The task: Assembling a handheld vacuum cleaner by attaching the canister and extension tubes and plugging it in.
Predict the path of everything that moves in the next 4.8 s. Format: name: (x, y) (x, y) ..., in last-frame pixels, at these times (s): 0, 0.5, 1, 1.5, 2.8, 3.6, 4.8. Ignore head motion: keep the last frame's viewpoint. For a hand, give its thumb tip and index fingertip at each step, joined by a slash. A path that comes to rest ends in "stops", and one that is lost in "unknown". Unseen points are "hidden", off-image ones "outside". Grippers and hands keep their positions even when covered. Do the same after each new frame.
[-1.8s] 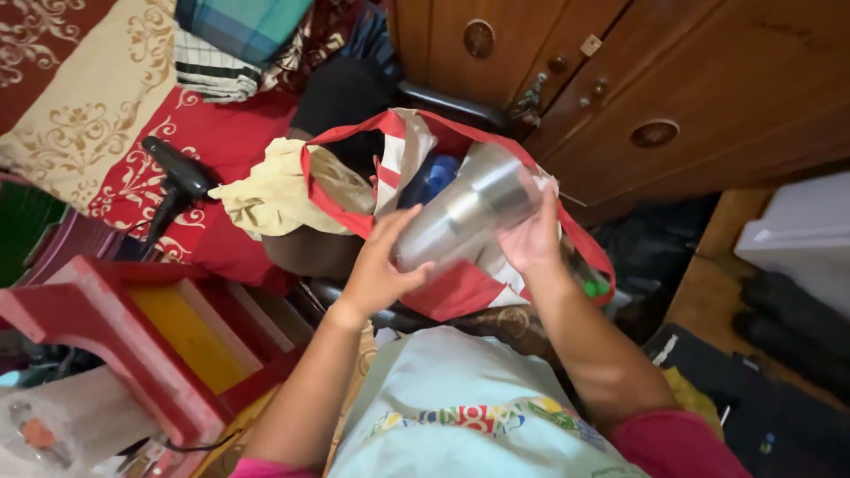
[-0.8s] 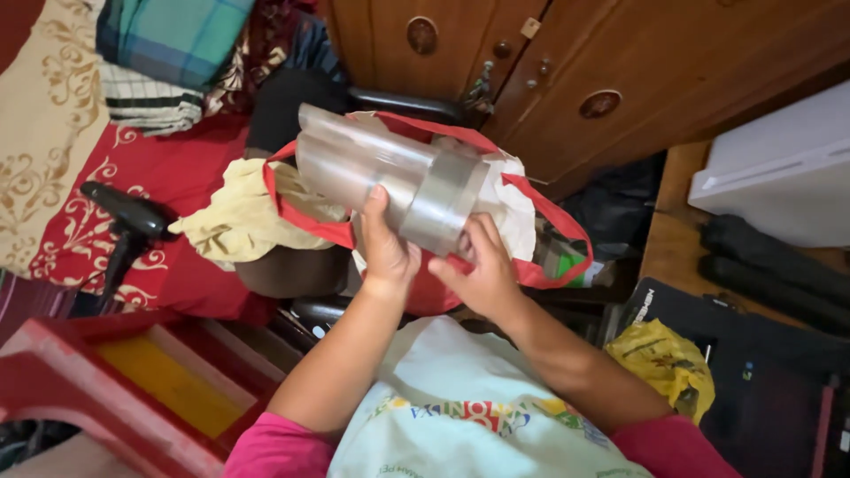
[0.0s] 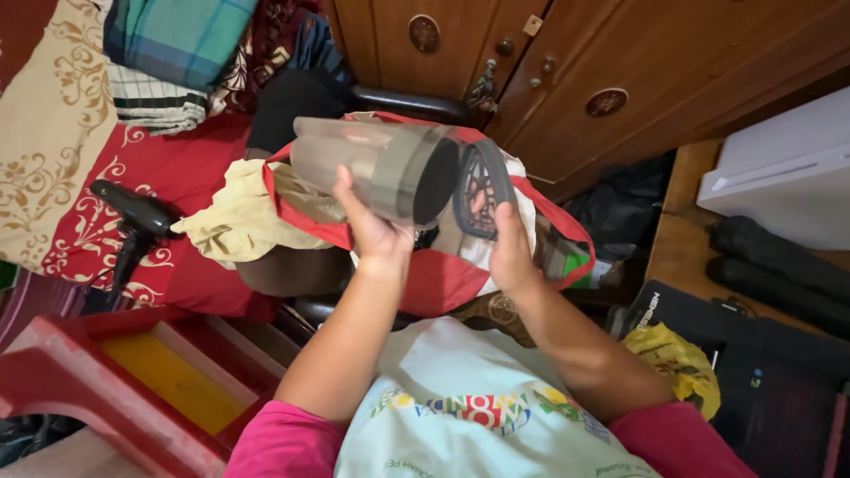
clear plastic dust canister: (377, 170) (379, 169) (383, 175) (373, 185) (271, 245) (260, 178) (243, 163)
gray lattice filter cover: (481, 190) (484, 189) (475, 199) (446, 208) (342, 252) (334, 215) hidden
blue vacuum motor body: hidden hidden hidden hidden (419, 173) (460, 238) (433, 266)
left hand: (336, 171)/(367, 144) (388, 198)/(373, 165) (416, 212)/(391, 172) (359, 197)/(378, 167) (261, 281)/(304, 233) (239, 222)/(303, 178) (273, 251)/(315, 170)
right hand: (508, 205)/(479, 202) (497, 206)/(476, 177) (485, 202)/(480, 170) (429, 246)/(466, 167) (424, 169)/(429, 165) (503, 281)/(518, 266) (448, 263)/(445, 259)

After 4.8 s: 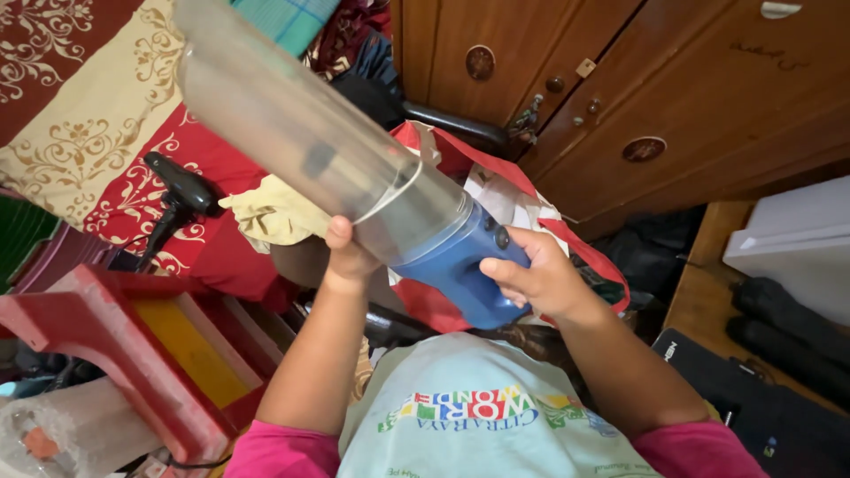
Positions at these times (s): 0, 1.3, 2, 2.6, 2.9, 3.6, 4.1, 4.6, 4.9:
clear plastic dust canister: (319, 139) (337, 179) (331, 162) (354, 165) (355, 170) (380, 158) (374, 188) (390, 172) (376, 165)
blue vacuum motor body: (467, 268) (496, 244) (489, 228) (470, 245) (467, 239) (463, 257) (490, 237) (500, 217) (511, 225)
left hand: (334, 221)/(378, 158) (28, 120)/(96, 51) (312, 180)/(337, 111) (334, 169)/(368, 144) (329, 176)/(369, 144) (362, 161)/(394, 143) (147, 103)/(160, 47) (176, 55)/outside (498, 212)/(482, 188)
right hand: (486, 264)/(481, 261) (493, 275)/(501, 262) (474, 266)/(497, 254) (475, 231)/(479, 259) (468, 242)/(486, 280) (475, 237)/(482, 280) (515, 211)/(507, 260) (521, 198)/(518, 251) (518, 202)/(503, 255)

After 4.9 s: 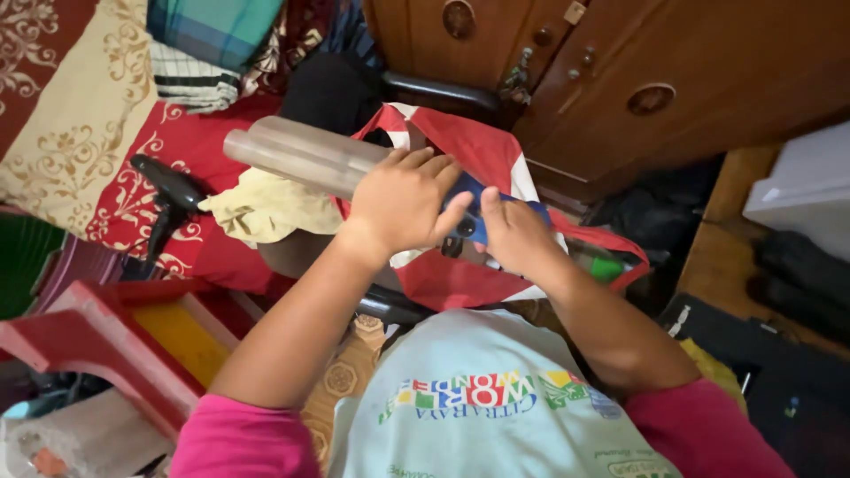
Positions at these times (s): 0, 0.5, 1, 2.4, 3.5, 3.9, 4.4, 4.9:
clear plastic dust canister: (332, 165) (331, 150) (312, 243) (271, 189) (326, 291) (348, 289) (348, 301) (345, 277)
blue vacuum motor body: (489, 212) (465, 217) (487, 226) (444, 258) (485, 223) (487, 206) (488, 211) (490, 233)
left hand: (468, 205)/(450, 178) (23, 162)/(37, 94) (173, 196)/(245, 174) (267, 230)/(324, 165) (167, 200)/(279, 230) (251, 245)/(309, 219) (319, 310)/(329, 269) (255, 267)/(323, 261)
right hand: (491, 190)/(485, 244) (509, 195)/(479, 253) (485, 246)/(503, 260) (461, 230)/(472, 283) (479, 287)/(499, 269) (495, 269)/(501, 252) (506, 284)/(500, 258) (488, 292)/(512, 269)

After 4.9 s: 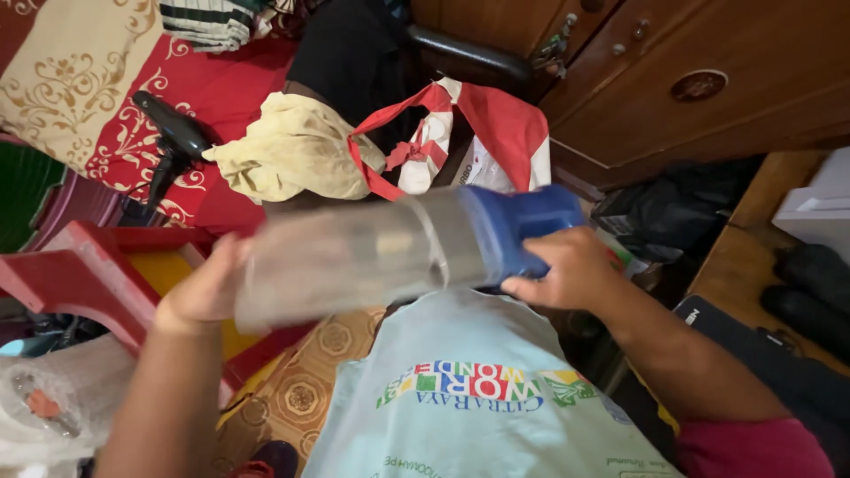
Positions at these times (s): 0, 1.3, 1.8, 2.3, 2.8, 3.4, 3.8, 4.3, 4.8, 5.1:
clear plastic dust canister: (361, 255) (341, 167) (335, 176) (344, 175) (333, 182) (363, 171) (382, 124) (378, 136) (316, 131) (310, 151)
gray lattice filter cover: hidden (351, 174) hidden hidden hidden hidden (437, 192) (431, 164) (405, 182) (390, 192)
blue vacuum motor body: (521, 226) (493, 177) (479, 185) (505, 211) (505, 211) (505, 211) (505, 211) (505, 211) (505, 211) (486, 188)
left hand: (270, 237)/(339, 234) (283, 171)/(356, 139) (313, 193)/(394, 189) (313, 196)/(396, 127) (308, 203)/(402, 133) (335, 207)/(422, 154) (353, 126)/(413, 117) (344, 126)/(398, 111) (303, 144)/(345, 121) (293, 157)/(340, 136)
right hand: (507, 285)/(535, 264) (521, 177)/(516, 212) (459, 192)/(479, 196) (425, 281)/(439, 218) (435, 279)/(454, 234) (408, 269)/(436, 229) (445, 188)/(451, 131) (432, 208)/(477, 170) (486, 155)/(504, 155) (465, 202)/(488, 196)

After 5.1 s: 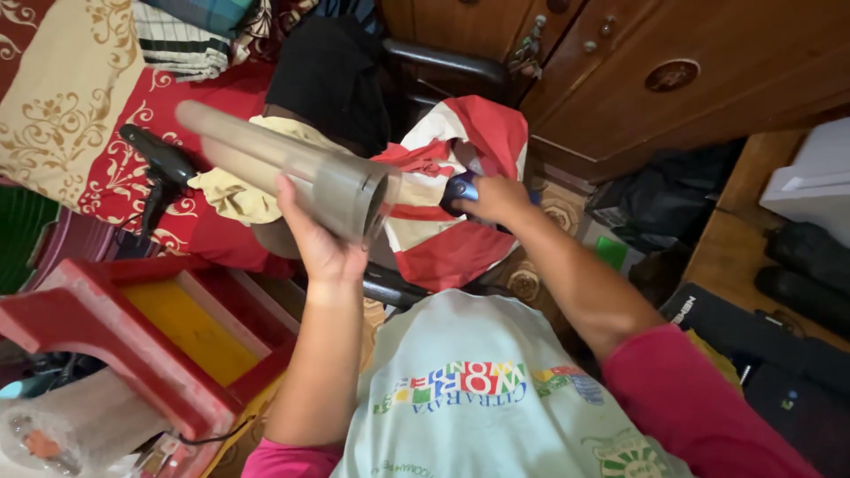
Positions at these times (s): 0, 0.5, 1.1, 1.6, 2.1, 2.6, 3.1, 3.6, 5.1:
clear plastic dust canister: (292, 173) (297, 133) (308, 127) (303, 140) (301, 144) (287, 241) (308, 229) (382, 96) (643, 148)
gray lattice filter cover: (375, 206) (398, 166) hidden hidden hidden hidden hidden hidden hidden
blue vacuum motor body: (467, 194) (531, 212) (519, 301) (495, 301) (517, 254) (513, 238) (525, 236) (572, 237) (673, 251)
left hand: (274, 180)/(321, 155) (287, 150)/(340, 113) (339, 187)/(368, 98) (349, 206)/(358, 134) (238, 193)/(281, 153) (21, 245)/(157, 176) outside (223, 125)/(269, 112) (496, 236)/(496, 219)
right hand: (455, 208)/(477, 200) (554, 202)/(552, 188) (510, 246)/(520, 211) (474, 265)/(506, 233) (464, 249)/(499, 225) (476, 280)/(497, 243) (475, 269)/(513, 240) (513, 241)/(547, 217) (665, 274)/(661, 289)

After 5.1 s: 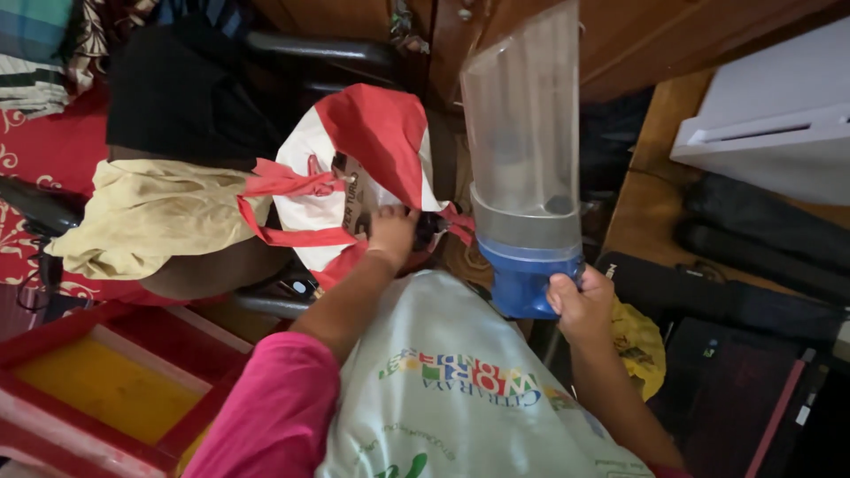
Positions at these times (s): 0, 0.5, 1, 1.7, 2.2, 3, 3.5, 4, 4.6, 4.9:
clear plastic dust canister: (523, 139) (546, 146) (529, 310) outside outside outside outside outside outside outside
blue vacuum motor body: (531, 279) (528, 297) (461, 439) outside outside outside outside outside outside outside
coiled black power cord: (422, 228) (388, 234) (339, 347) outside outside outside outside outside outside outside
left hand: (413, 235)/(411, 217) (380, 263)/(364, 260) (297, 295)/(360, 294) outside outside outside outside outside outside outside
right hand: (557, 274)/(558, 287) (564, 293)/(557, 306) (518, 468)/(492, 459) outside outside outside outside outside outside outside

